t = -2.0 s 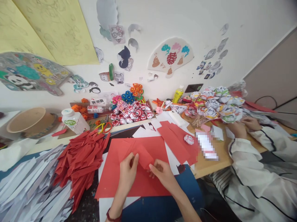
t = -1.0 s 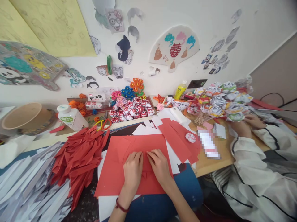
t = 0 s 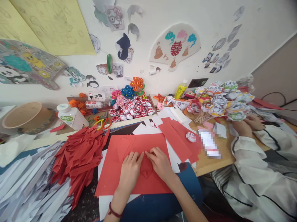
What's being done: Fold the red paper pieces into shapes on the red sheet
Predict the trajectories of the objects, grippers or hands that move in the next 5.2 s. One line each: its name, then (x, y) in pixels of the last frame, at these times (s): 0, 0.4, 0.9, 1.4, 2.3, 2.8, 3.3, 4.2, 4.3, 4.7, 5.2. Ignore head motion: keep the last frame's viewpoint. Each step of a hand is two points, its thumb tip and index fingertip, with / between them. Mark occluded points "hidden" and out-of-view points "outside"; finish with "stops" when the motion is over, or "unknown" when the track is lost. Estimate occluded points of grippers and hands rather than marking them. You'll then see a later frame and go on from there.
small red paper piece: (145, 166) (146, 167) (146, 167) (146, 168) (147, 160) (147, 157) stops
left hand: (138, 160)/(143, 152) (137, 162)/(144, 152) (133, 171)/(140, 159) (136, 164)/(144, 152) (144, 154)/(144, 155) (143, 161)/(142, 156) (140, 152)/(142, 152) (139, 154)/(146, 151) (140, 157)/(145, 154) (138, 159)/(144, 154) (137, 160)/(146, 152)
right hand: (151, 155)/(144, 153) (153, 156)/(145, 155) (152, 156)/(147, 156) (150, 157)/(146, 154) (151, 152)/(151, 154) (155, 152)/(157, 154) (155, 153)/(152, 150) (155, 152)/(150, 152) (155, 153)/(150, 152) (155, 156)/(151, 157) (158, 161)/(150, 153)

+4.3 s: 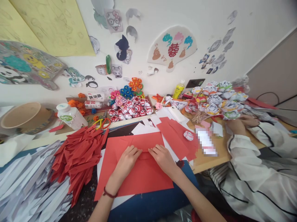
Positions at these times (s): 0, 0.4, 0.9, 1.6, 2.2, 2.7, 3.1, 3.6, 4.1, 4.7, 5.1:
left hand: (138, 155)/(143, 152) (136, 157)/(142, 152) (135, 159)/(144, 151) (137, 161)/(140, 159) (137, 156)/(137, 158) (135, 155)/(136, 153) (133, 161)/(145, 157) (132, 158)/(137, 153) (141, 155)/(142, 151) (143, 152)/(142, 152) (145, 155)/(144, 154)
right hand: (153, 152)/(148, 150) (153, 154)/(149, 155) (156, 159)/(148, 151) (153, 157)/(150, 157) (151, 154)/(152, 155) (153, 152)/(154, 149) (154, 152)/(153, 151) (153, 153)/(152, 151) (150, 153)/(151, 151) stops

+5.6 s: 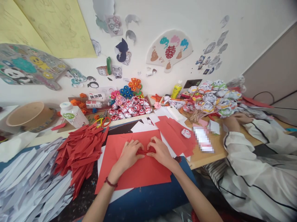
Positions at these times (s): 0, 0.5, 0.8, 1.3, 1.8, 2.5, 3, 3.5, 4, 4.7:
small red paper piece: (145, 152) (145, 152) (145, 152) (143, 145) (143, 143) (143, 143) (143, 144) (142, 146) (140, 151) hidden
left hand: (145, 154)/(143, 150) (144, 152)/(143, 151) (143, 154)/(145, 154) (141, 147)/(143, 147) (140, 144)/(141, 145) (141, 142)/(141, 142) (137, 147)/(137, 149) (138, 148)/(138, 149) (134, 153)/(137, 154) (107, 149)/(110, 140)
right hand: (148, 154)/(149, 150) (147, 154)/(147, 149) (148, 154)/(144, 154) (146, 146)/(145, 146) (146, 142)/(146, 145) (146, 144)/(145, 143) (149, 143)/(149, 146) (146, 146)/(147, 146) (150, 147)/(145, 152) (147, 146)/(142, 145)

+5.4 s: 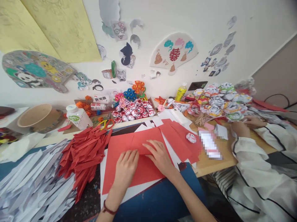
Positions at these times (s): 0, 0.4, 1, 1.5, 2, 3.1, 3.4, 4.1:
left hand: (133, 157)/(138, 152) (139, 156)/(138, 158) (139, 165)/(145, 155) (139, 166)/(145, 155) (139, 165)/(145, 155) (136, 158)/(142, 151) (139, 156)/(143, 153) (146, 151)/(145, 148)
right hand: (148, 152)/(144, 145) (152, 154)/(150, 156) (150, 147)/(149, 148) (154, 160)/(146, 152) (154, 159)/(146, 151) (163, 156)/(154, 151) (161, 151)/(156, 146) (146, 156)/(147, 151)

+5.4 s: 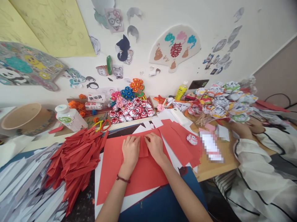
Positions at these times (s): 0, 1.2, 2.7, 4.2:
right hand: (147, 137)/(145, 137) (147, 139)/(142, 137) (154, 144)/(146, 140) (147, 140)/(145, 141)

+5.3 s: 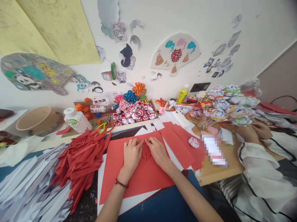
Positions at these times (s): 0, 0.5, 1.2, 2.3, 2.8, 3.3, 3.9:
left hand: (141, 144)/(144, 141) (141, 146)/(144, 140) (137, 148)/(143, 141) (138, 143)/(140, 142) (144, 144)/(143, 145) (141, 152)/(141, 152) (141, 152)/(142, 153)
right hand: (148, 142)/(146, 143) (149, 144)/(146, 142) (151, 146)/(146, 141) (155, 148)/(149, 144) (149, 144)/(150, 147) (155, 148)/(158, 151) (156, 150)/(156, 150)

